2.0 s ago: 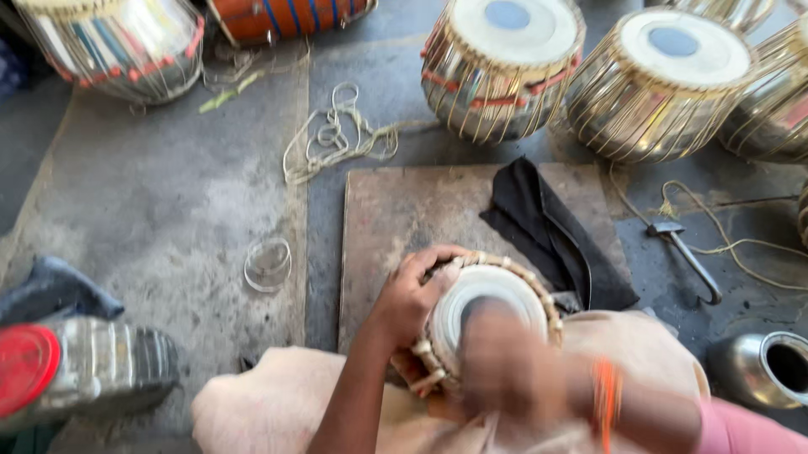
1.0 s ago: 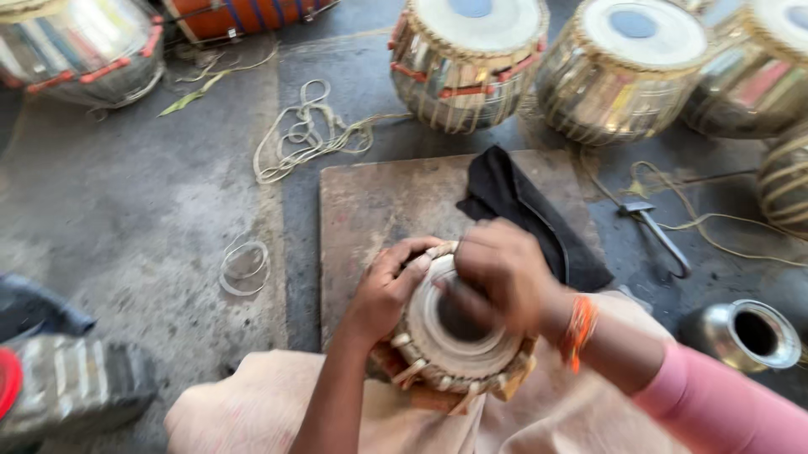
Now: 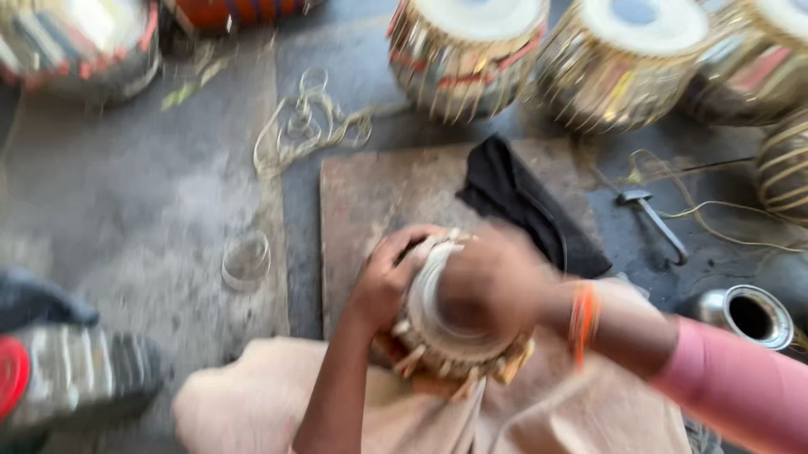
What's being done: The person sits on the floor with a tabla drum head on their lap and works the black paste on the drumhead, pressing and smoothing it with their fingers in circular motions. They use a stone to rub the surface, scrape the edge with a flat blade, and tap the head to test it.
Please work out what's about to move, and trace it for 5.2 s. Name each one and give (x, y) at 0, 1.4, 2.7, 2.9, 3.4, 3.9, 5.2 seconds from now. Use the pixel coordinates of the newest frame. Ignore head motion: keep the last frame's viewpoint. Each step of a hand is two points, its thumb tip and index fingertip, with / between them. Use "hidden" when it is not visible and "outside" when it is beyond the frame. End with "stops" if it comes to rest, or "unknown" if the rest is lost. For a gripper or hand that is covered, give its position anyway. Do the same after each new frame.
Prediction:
small tabla drum with braided rim: (462, 306) (460, 302) (472, 310) (471, 306) (458, 300) (454, 308) (493, 296)
smooth black stone: hidden hidden hidden hidden hidden (521, 257) (551, 230)
left hand: (425, 251)/(436, 236) (419, 249)/(432, 236) (428, 239)/(439, 243) (426, 240)/(443, 243) (419, 232)/(427, 234) (401, 243)/(408, 238) (541, 360)/(486, 262)
right hand: (457, 321)/(458, 298) (449, 320)/(450, 308) (434, 281)/(440, 281) (429, 332)/(434, 329) (440, 316)/(446, 319) (535, 186)/(532, 220) (545, 178)/(541, 207)

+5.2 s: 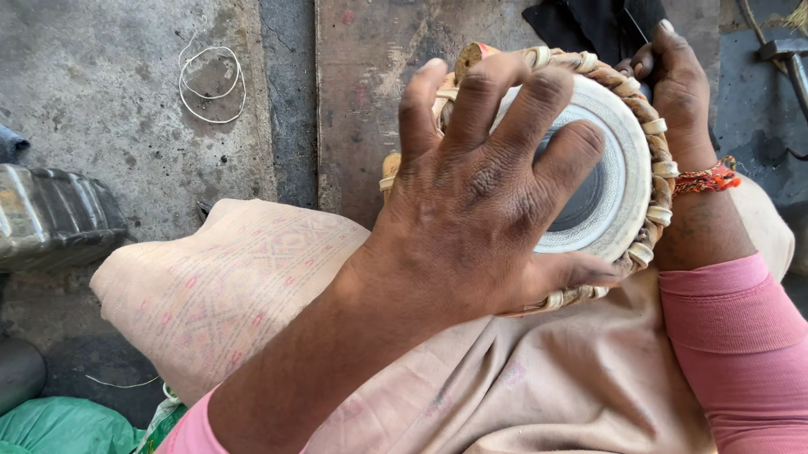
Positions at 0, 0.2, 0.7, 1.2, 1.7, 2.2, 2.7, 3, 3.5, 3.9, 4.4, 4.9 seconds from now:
small tabla drum with braided rim: (549, 179) (548, 180) (535, 182) (521, 178) (531, 184) (534, 190) (522, 188) stops
smooth black stone: (645, 92) (643, 92) (598, 66) hidden hidden hidden hidden hidden hidden hidden hidden hidden
left hand: (631, 289)/(584, 128) (663, 302)/(607, 137) (637, 331)/(589, 192) (600, 290)/(538, 165) (470, 133)/(462, 70) (459, 144)/(456, 85) (461, 157)/(418, 104) (441, 147)/(425, 89) (438, 147)/(429, 87) (432, 148)/(425, 89) (436, 152)/(427, 91) (438, 156)/(428, 92)
right hand: (669, 3)/(644, 53) (678, 2)/(653, 42) (592, 57)/(575, 56) (484, 105)/(473, 78) (533, 300)/(557, 179) (643, 294)/(652, 134) (626, 295)/(607, 164) (628, 312)/(602, 177) (587, 265)/(567, 147) (585, 311)/(602, 164) (539, 336)/(544, 220) (526, 329)/(518, 243)

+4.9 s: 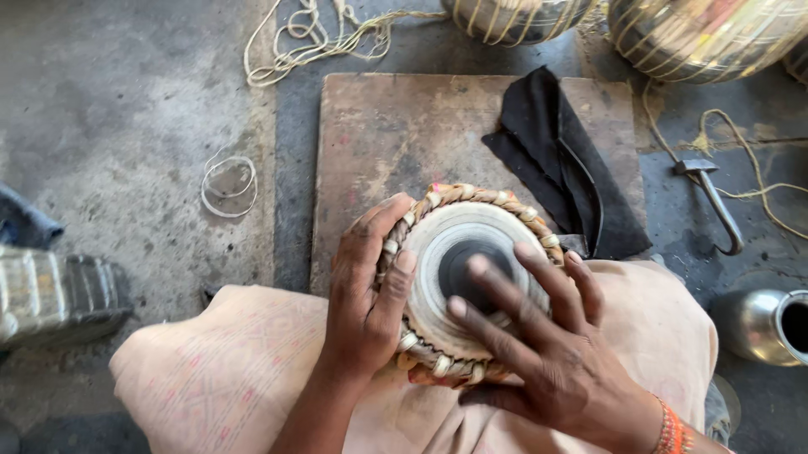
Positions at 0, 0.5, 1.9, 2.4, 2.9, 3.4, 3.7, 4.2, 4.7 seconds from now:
small tabla drum with braided rim: (473, 279) (475, 280) (453, 261) (428, 275) (412, 285) (428, 295) (425, 286) stops
black cloth piece: (563, 164) (563, 164) (563, 164) (563, 164) (539, 151) (553, 163) (566, 162) stops
left hand: (407, 253)/(400, 203) (405, 254)/(399, 204) (386, 217)/(403, 182) (364, 231)/(376, 193) (427, 215)/(417, 160) (435, 220)/(419, 157) (429, 226)/(398, 144) (424, 225)/(392, 178) (421, 221)/(398, 179)
right hand: (485, 406)/(472, 326) (524, 381)/(512, 275) (604, 320)/(560, 223) (489, 319)/(478, 265) (555, 189)/(556, 174) (595, 178)/(607, 161) (572, 210)/(584, 161) (558, 232)/(565, 187) (557, 230)/(569, 185)

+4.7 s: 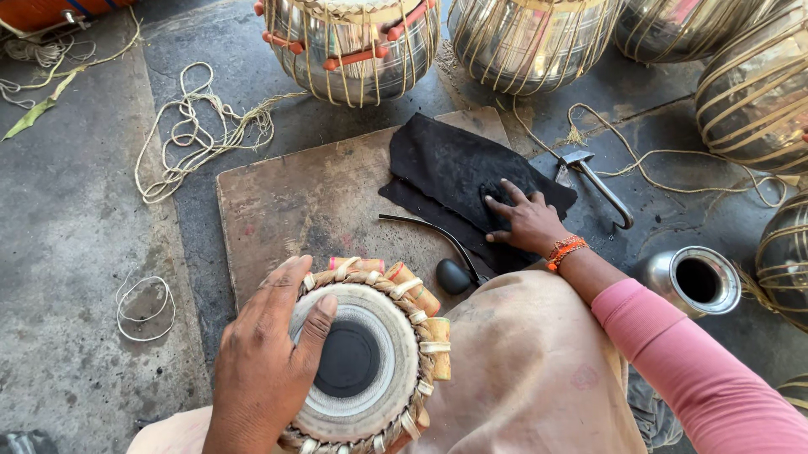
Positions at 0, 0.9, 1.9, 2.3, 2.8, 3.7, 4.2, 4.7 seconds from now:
small tabla drum with braided rim: (346, 359) (363, 338) (367, 346) (378, 337) (390, 329) (390, 331) (383, 342) (381, 346)
black cloth piece: (470, 184) (453, 196) stops
left hand: (325, 296)/(300, 259) (331, 267)/(320, 250) (332, 277)/(326, 260) (357, 257)/(371, 240) (355, 253)/(374, 241) (347, 256)/(337, 233) (350, 263)/(366, 248) (345, 263)/(364, 247)
right hand: (487, 244)/(485, 200) (511, 190)/(508, 175) (503, 185)/(509, 145) (507, 196)/(503, 161) (428, 411)/(380, 337) (422, 411)/(375, 335) (414, 433)/(363, 357) (418, 416)/(372, 345)

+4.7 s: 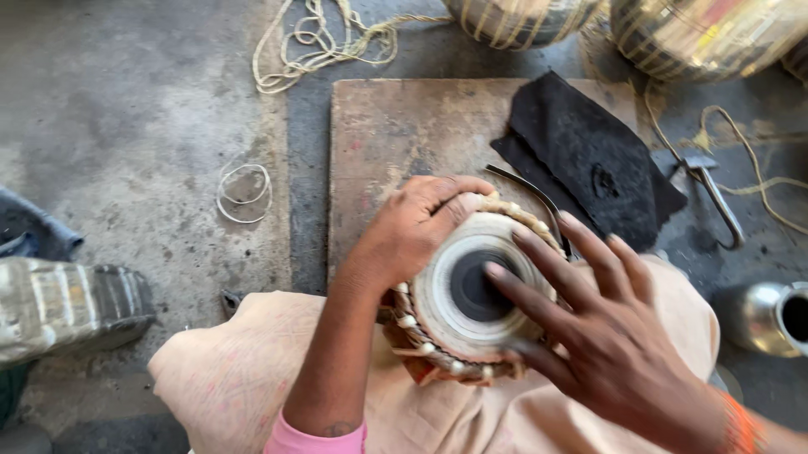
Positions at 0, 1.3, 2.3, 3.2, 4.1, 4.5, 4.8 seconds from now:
left hand: (470, 198)/(484, 189) (465, 209)/(481, 200) (464, 202)/(461, 178) (470, 203)/(477, 196) (466, 211)/(483, 194) (443, 208)/(455, 190) (464, 206)/(476, 189)
right hand: (505, 359)/(487, 281) (512, 353)/(486, 283) (521, 355)/(494, 283) (509, 367)/(483, 290) (510, 359)/(482, 287) (514, 360)/(489, 284) (516, 381)/(482, 304)

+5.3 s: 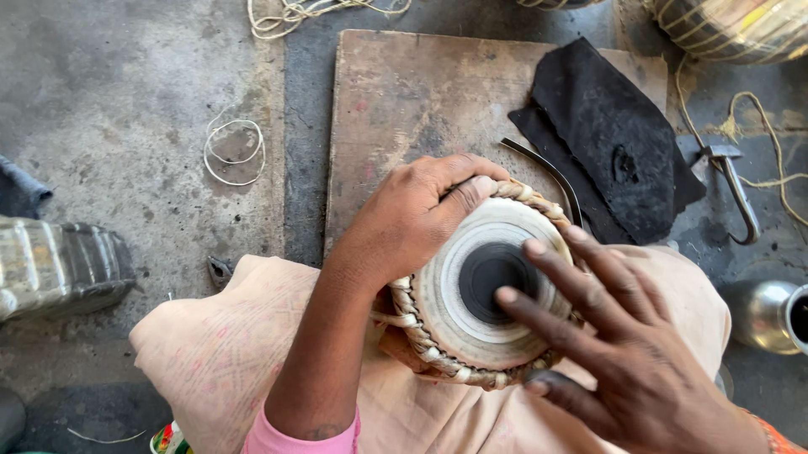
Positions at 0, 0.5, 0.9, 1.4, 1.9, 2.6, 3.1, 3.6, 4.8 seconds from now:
left hand: (484, 184)/(500, 176) (483, 184)/(498, 175) (482, 185)/(497, 175) (466, 180)/(478, 172) (483, 184)/(495, 171) (453, 175)/(437, 169) (488, 185)/(505, 171) (482, 184)/(494, 174) (483, 186)/(499, 162)
right hand: (514, 373)/(493, 283) (513, 376)/(490, 289) (522, 372)/(495, 282) (532, 350)/(522, 268) (514, 373)/(491, 292) (529, 355)/(512, 271) (517, 354)/(497, 272) (514, 353)/(498, 272) (509, 381)/(491, 293)

